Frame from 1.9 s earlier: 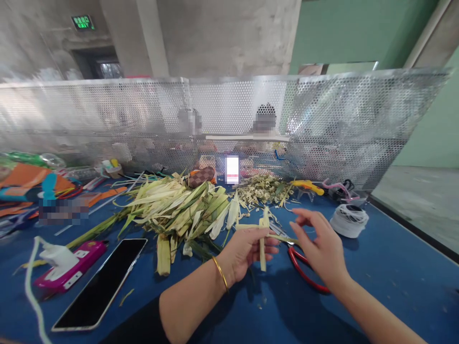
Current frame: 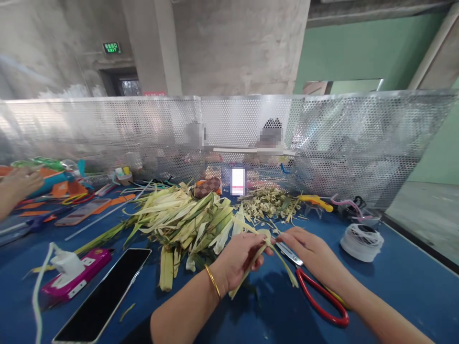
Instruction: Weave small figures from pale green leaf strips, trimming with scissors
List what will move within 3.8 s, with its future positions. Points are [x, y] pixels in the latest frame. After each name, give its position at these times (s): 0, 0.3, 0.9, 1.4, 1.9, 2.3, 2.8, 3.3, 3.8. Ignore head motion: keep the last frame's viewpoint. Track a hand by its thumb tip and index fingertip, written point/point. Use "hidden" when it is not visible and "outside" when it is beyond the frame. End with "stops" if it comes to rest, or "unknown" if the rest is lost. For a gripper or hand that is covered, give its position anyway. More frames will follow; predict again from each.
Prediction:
woven pale green leaf strips: [267, 240] [262, 250] [278, 271] [273, 250] [256, 238] [256, 239] [250, 234] [247, 237] [243, 232]
left hand: [266, 235]/[273, 247] [269, 247]/[268, 263] [281, 258]/[291, 280] [276, 250]/[281, 263] [265, 243]/[266, 245] [264, 244]/[264, 241] [254, 236]/[258, 233] [252, 230]/[252, 243] [250, 226]/[253, 236]
right hand: [282, 234]/[281, 249] [261, 238]/[258, 246] [259, 246]/[262, 268] [276, 234]/[269, 231] [256, 270]/[248, 265] [264, 271]/[260, 284] [269, 244]/[267, 234] [269, 258]/[276, 270] [266, 248]/[269, 257]

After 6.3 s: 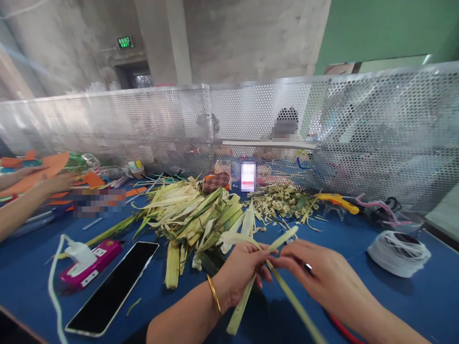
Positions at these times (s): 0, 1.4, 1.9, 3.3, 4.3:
woven pale green leaf strips: [267, 251] [254, 243] [265, 255] [280, 257] [267, 251]
left hand: [277, 253]/[282, 260] [257, 237]/[266, 236] [267, 245]/[277, 245] [291, 264]/[287, 273] [274, 247]/[271, 245]
right hand: [280, 259]/[283, 273] [277, 284]/[258, 275] [274, 284]/[262, 286] [285, 249]/[278, 255] [292, 264]/[279, 261]

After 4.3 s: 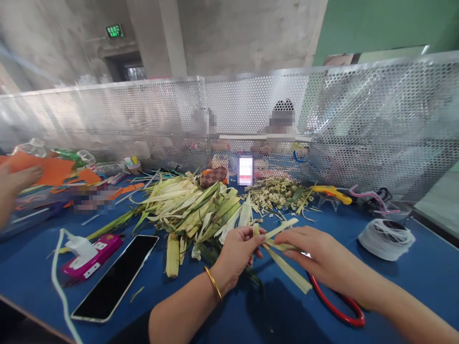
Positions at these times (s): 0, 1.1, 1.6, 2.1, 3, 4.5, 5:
woven pale green leaf strips: [263, 240] [271, 241] [270, 238] [272, 242] [291, 272] [262, 238] [264, 234]
left hand: [269, 235]/[266, 234] [274, 240]/[266, 238] [269, 237]/[263, 237] [274, 247]/[272, 247] [297, 279]/[297, 284] [267, 236]/[270, 239] [270, 241]/[270, 238]
right hand: [286, 250]/[274, 248] [280, 230]/[292, 248] [277, 240]/[290, 254] [274, 241]/[287, 256] [287, 220]/[289, 232] [291, 229]/[283, 225] [266, 269]/[260, 264]

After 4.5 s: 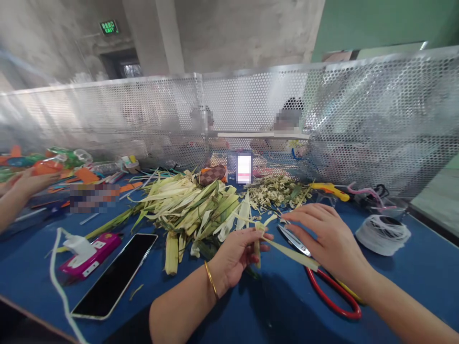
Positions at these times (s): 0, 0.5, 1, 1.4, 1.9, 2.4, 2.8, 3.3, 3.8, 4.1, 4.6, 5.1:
woven pale green leaf strips: [260, 235] [261, 231] [259, 231] [257, 230] [260, 233] [272, 251] [278, 262] [284, 277] [272, 258] [271, 255] [262, 227] [262, 231]
left hand: [264, 233]/[267, 236] [268, 238]/[268, 235] [265, 235]/[267, 237] [265, 236]/[264, 233] [265, 225]/[263, 236] [281, 249]/[279, 259] [287, 251]/[289, 278] [297, 273]/[299, 292] [279, 247]/[279, 265] [283, 252]/[280, 270] [267, 233]/[271, 233] [272, 236]/[272, 239]
right hand: [288, 225]/[280, 222] [264, 265]/[257, 261] [256, 294]/[257, 298] [273, 234]/[272, 236] [280, 233]/[276, 251] [273, 226]/[283, 243] [272, 236]/[275, 244] [271, 233]/[277, 245] [280, 239]/[280, 249] [285, 230]/[279, 238] [287, 233]/[287, 242] [261, 256]/[268, 276]

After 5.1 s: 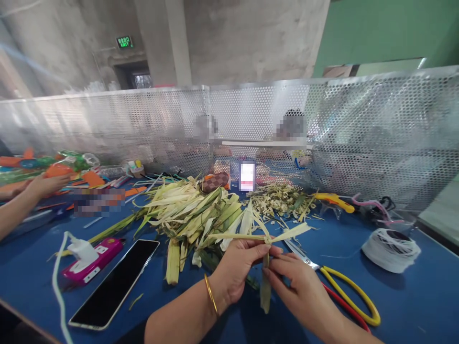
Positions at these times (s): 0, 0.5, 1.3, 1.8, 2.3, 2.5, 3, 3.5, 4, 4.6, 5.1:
woven pale green leaf strips: [268, 241] [263, 237] [283, 279] [284, 277] [277, 261] [269, 248] [268, 246] [279, 261] [267, 242] [275, 245] [281, 244]
left hand: [278, 247]/[278, 250] [267, 237]/[267, 245] [297, 276]/[294, 297] [292, 268]/[292, 288] [284, 254]/[285, 269] [273, 241]/[278, 250] [273, 241]/[275, 249] [287, 258]/[284, 268] [275, 246]/[272, 242] [280, 252]/[282, 243] [276, 241]/[283, 246]
right hand: [266, 267]/[273, 290] [284, 243]/[278, 237] [274, 252]/[275, 263] [278, 246]/[278, 257] [296, 238]/[284, 231] [287, 252]/[288, 255] [282, 246]/[284, 263] [279, 241]/[279, 251] [261, 262]/[273, 283] [276, 242]/[275, 247] [283, 234]/[289, 246]

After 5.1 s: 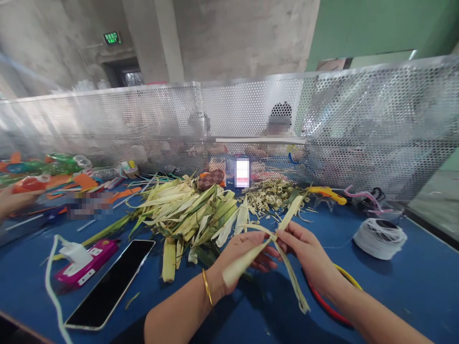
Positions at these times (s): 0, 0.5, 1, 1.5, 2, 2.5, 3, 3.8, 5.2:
woven pale green leaf strips: [273, 238] [259, 241] [259, 243] [273, 267] [262, 250] [249, 241] [260, 246] [253, 243] [270, 246]
left hand: [268, 235]/[275, 240] [265, 236]/[261, 239] [266, 246]/[264, 242] [279, 266]/[277, 275] [262, 238]/[271, 253] [250, 229]/[257, 232] [264, 235]/[270, 245] [257, 235]/[254, 234] [275, 246]/[268, 250]
right hand: [274, 228]/[281, 240] [262, 248]/[275, 260] [272, 243]/[265, 245] [273, 241]/[266, 247] [271, 257]/[271, 267] [264, 275]/[251, 265] [274, 239]/[274, 243] [263, 255]/[252, 251] [271, 233]/[277, 240]

